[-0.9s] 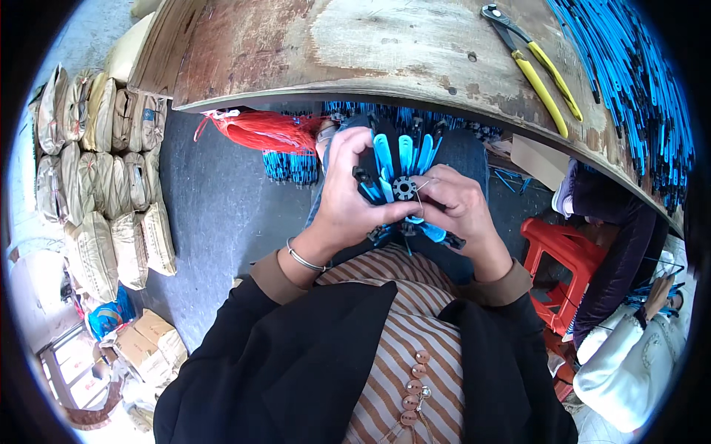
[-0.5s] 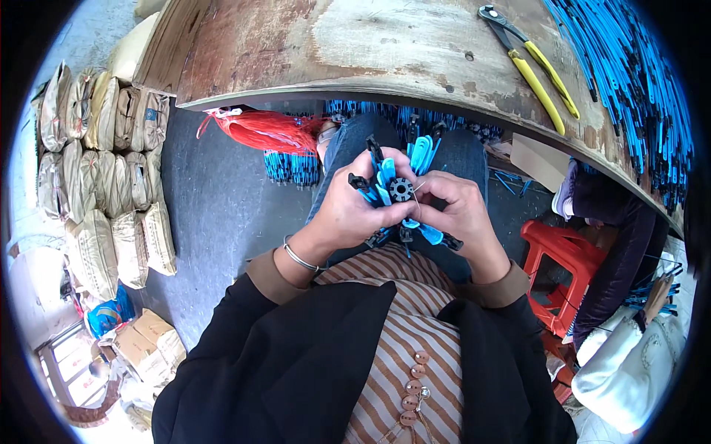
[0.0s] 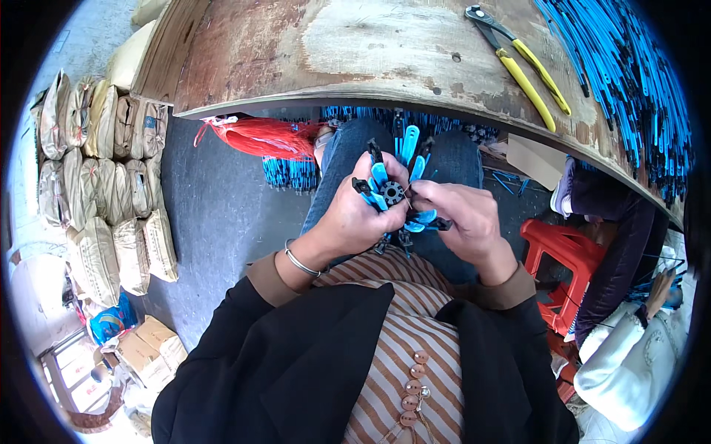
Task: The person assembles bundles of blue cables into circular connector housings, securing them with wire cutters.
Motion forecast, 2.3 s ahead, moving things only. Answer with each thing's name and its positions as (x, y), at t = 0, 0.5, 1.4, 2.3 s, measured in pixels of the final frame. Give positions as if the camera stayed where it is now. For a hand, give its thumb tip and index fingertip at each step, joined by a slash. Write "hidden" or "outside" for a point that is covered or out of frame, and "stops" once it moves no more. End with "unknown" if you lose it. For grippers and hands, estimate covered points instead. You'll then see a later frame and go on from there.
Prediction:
blue cable bundle with circular black connector: (392, 193) (397, 201) (406, 209) (400, 200)
yellow-handled wire cutters: (512, 55) (513, 46) (490, 217) (462, 227)
left hand: (407, 204)/(399, 171) (410, 221)/(410, 189) (422, 243)/(427, 206) (422, 231)/(420, 195)
right hand: (431, 201)/(432, 181) (522, 65)/(534, 38) (491, 218)/(476, 219) (479, 242)/(476, 214)

